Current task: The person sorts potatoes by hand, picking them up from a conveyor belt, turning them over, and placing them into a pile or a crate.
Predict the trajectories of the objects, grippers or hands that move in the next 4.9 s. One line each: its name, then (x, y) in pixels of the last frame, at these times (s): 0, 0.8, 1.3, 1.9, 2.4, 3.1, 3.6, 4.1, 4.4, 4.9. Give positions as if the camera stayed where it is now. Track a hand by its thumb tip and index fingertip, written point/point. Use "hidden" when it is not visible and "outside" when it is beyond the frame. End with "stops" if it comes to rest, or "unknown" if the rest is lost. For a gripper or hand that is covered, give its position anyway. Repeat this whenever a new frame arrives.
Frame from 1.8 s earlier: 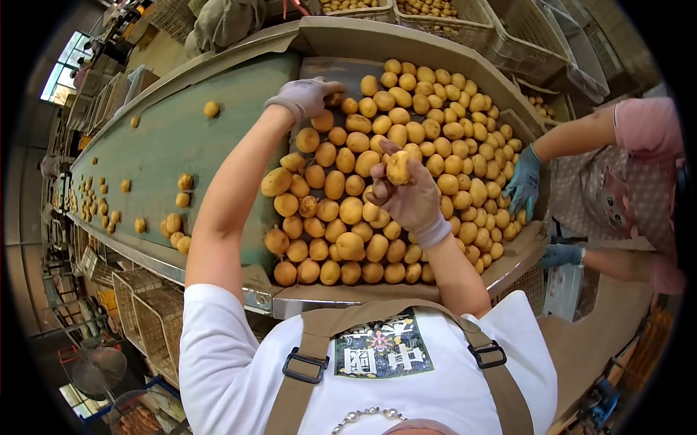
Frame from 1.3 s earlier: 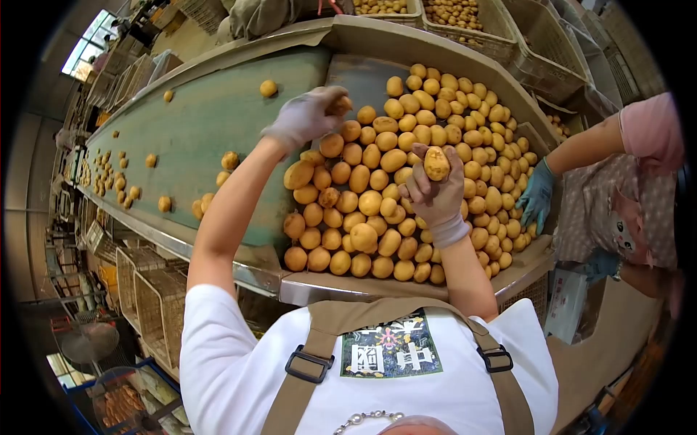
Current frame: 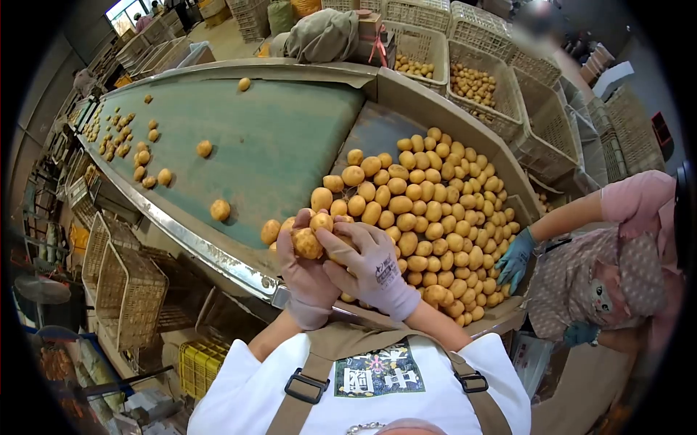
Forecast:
blemished oval yellow potato: (321, 224) (258, 256) (293, 265) (315, 273) (337, 270) (281, 296) (299, 285) (210, 337) hidden hidden
rough brown-scarred potato: (307, 244) (229, 258) (264, 257) (289, 259) (322, 253) (243, 292) (261, 291) (195, 339) hidden hidden
small scarred potato: hidden (333, 222) (337, 226) (300, 231) (331, 226) (243, 265) (249, 268) (187, 325) hidden hidden
small yellow potato: hidden (377, 136) (377, 136) (375, 144) (355, 228) (275, 262) (279, 265) (200, 321) hidden hidden
left hand: (279, 233)/(308, 214) (219, 245)/(233, 228) (260, 238)/(280, 216) (277, 229)/(313, 215) (300, 223)/(342, 215) (232, 261)/(257, 239) (232, 272)/(260, 244) (180, 327)/(189, 310) (169, 307)/(168, 300) (284, 279)/(272, 265)
right hand: (330, 265)/(323, 232) (364, 171)/(359, 142) (342, 235)/(344, 215) (373, 148)/(374, 144) (432, 208)/(436, 182) (382, 247)/(363, 225) (300, 301)/(283, 265) (391, 264)/(387, 246) (407, 250)/(404, 232) (343, 253)/(338, 243)

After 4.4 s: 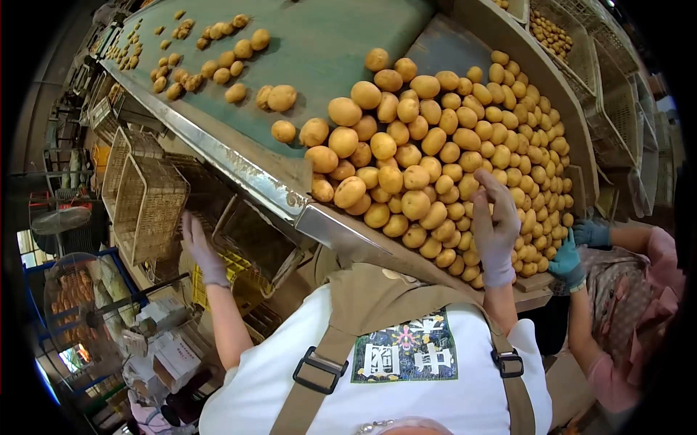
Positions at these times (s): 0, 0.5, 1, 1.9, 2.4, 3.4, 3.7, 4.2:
round yellow potato: (350, 192) (350, 192) (344, 192) (310, 215) (304, 214) (245, 224) (249, 234) (296, 227)
scuffed yellow potato: hidden hidden hidden (336, 239) (336, 226) (272, 221) (275, 232) (327, 226)
oval yellow potato: hidden hidden hidden hidden (320, 176) (243, 189) (248, 198) (292, 186)
brown-patched potato: hidden hidden (222, 98) (222, 98) (222, 98) hidden hidden (322, 195)
left hand: (193, 223)/(193, 215) (331, 204)/(319, 185) (328, 194)/(335, 175) (294, 179)/(347, 183) (280, 180)/(328, 156) (226, 197)/(258, 168) (230, 205)/(260, 178) (262, 183)/(312, 160)
right hand: (477, 198)/(479, 177) (404, 182)/(401, 170) (365, 168)/(364, 148) (338, 136)/(332, 110) (325, 137)/(327, 113) (327, 173)/(308, 158) (334, 176)/(322, 164) (321, 210)/(301, 179)

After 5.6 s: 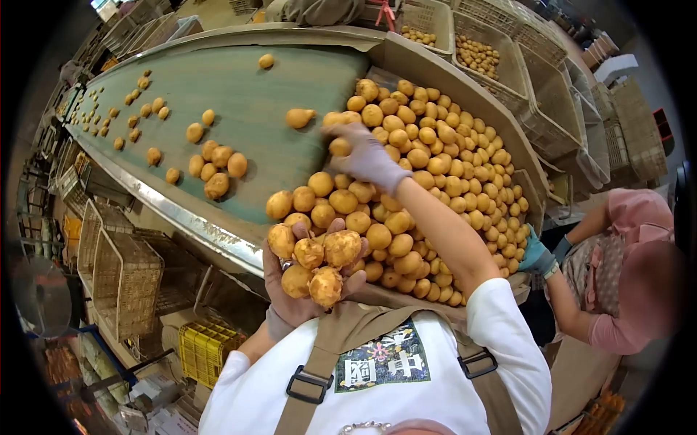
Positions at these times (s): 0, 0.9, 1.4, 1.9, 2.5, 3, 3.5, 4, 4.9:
round yellow potato: (297, 281) (315, 258) (316, 257) (234, 316) hidden hidden hidden hidden hidden
scuffed yellow potato: (326, 286) (343, 262) (346, 258) (255, 316) hidden hidden hidden hidden hidden
oval yellow potato: (281, 240) (299, 218) (298, 217) (203, 291) hidden hidden hidden hidden hidden
brown-patched potato: (309, 252) (327, 229) (333, 225) (236, 276) hidden hidden hidden hidden hidden
large rough potato: (342, 248) (358, 223) (326, 226) (210, 291) hidden hidden hidden hidden hidden
pear-shaped potato: (298, 117) (608, 128) (361, 224) (234, 288) hidden hidden hidden hidden hidden
smooth yellow potato: (341, 146) (639, 131) hidden hidden hidden hidden hidden hidden hidden
mottled yellow potato: (367, 89) (367, 89) (367, 89) hidden hidden (356, 92) outside hidden hidden
left hand: (265, 239)/(297, 222) (285, 218)/(319, 198) (279, 220)/(315, 200) (199, 301)/(204, 277) (174, 307)/(163, 302) (264, 238)/(244, 212) (264, 239)/(247, 213) (262, 239)/(246, 213) (267, 242)/(261, 222)
right hand: (338, 161)/(328, 129) (578, 89)/(612, 85) (351, 220)/(331, 193) (290, 253)/(267, 229) (358, 183)/(351, 163) (350, 93)/(356, 91) outside (375, 87)/(369, 74) (294, 189)/(288, 172)

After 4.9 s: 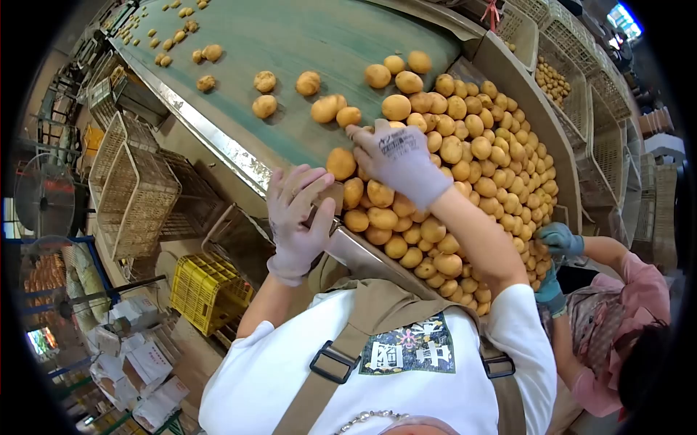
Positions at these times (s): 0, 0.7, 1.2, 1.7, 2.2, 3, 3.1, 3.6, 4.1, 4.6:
brownish yellow potato: (265, 107) (335, 101) (365, 111) (292, 191) (242, 202) (207, 211) (206, 201) hidden hidden hidden
small round yellow potato: hidden hidden hidden hidden hidden hidden hidden hidden (476, 277) (606, 152)
left hand: (327, 203)/(329, 179) (329, 120)/(340, 92) (363, 131)/(380, 94) (320, 183)/(299, 132) (417, 208)/(445, 194) (214, 186)/(211, 168) (215, 199)/(203, 182) (427, 214)/(451, 186) (427, 267)/(452, 255) (427, 268)/(453, 255)
right hand: (366, 153)/(364, 133) (397, 159)/(397, 135) (432, 178)/(439, 141) outside (467, 283)/(478, 261) (525, 264)/(528, 259) (528, 266)/(531, 260) (493, 286)/(515, 269) (466, 276)/(478, 274) (577, 193)/(605, 178)

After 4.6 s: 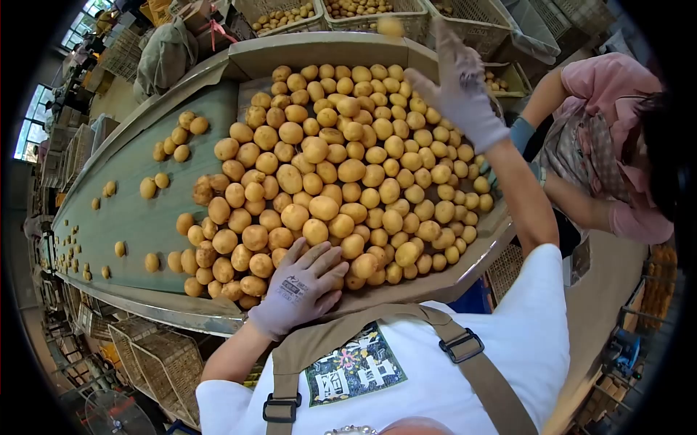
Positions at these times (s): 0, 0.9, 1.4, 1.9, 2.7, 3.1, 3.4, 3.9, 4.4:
smooth round potato: hidden hidden hidden (438, 244) (287, 269) (61, 56) hidden hidden hidden
left hand: (336, 293)/(345, 266) (348, 247)/(357, 229) (341, 244)/(346, 229) (336, 247)/(343, 231) (334, 252)/(330, 239) (327, 256)/(332, 240) (330, 252)/(336, 236) (354, 236)/(351, 225) (391, 201)/(374, 191)
right hand: (404, 99)/(417, 50) (393, 253)/(399, 220) (449, 200)/(448, 191) (442, 241)/(443, 223) (248, 269)/(171, 57) (147, 40)/(130, 5) (375, 215)/(373, 190) (385, 194)/(383, 170) (385, 186)/(382, 163)

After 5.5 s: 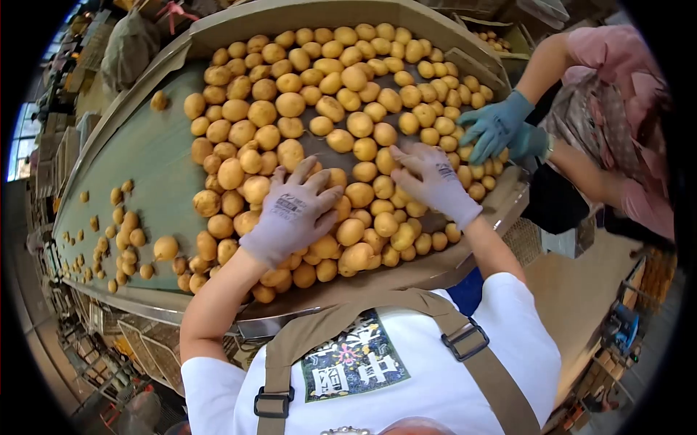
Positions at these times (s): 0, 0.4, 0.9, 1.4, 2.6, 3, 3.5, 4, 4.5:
smooth oval potato: hidden hidden (354, 123) (266, 157) (243, 179) (258, 179) (221, 175) (173, 214) (170, 218)
spotted yellow potato: hidden hidden hidden hidden (229, 153) (234, 163) (217, 153) (166, 185) (162, 194)
yellow potato: hidden hidden hidden hidden (254, 83) (239, 140) hidden hidden hidden
left hand: (332, 211)/(337, 191) (332, 214)/(333, 193) (329, 218)/(331, 195) (273, 157)/(279, 136) (191, 147)/(232, 123) (197, 146)/(239, 123) (194, 149)/(215, 129) (145, 177)/(162, 153) (143, 192)/(158, 176)
right hand: (396, 173)/(397, 151) (333, 117)/(338, 103) (339, 136)/(355, 112) (267, 119)/(261, 94) (246, 91)/(251, 71) (252, 114)/(237, 98) (282, 98)/(274, 96) (341, 160)/(332, 121) unknown

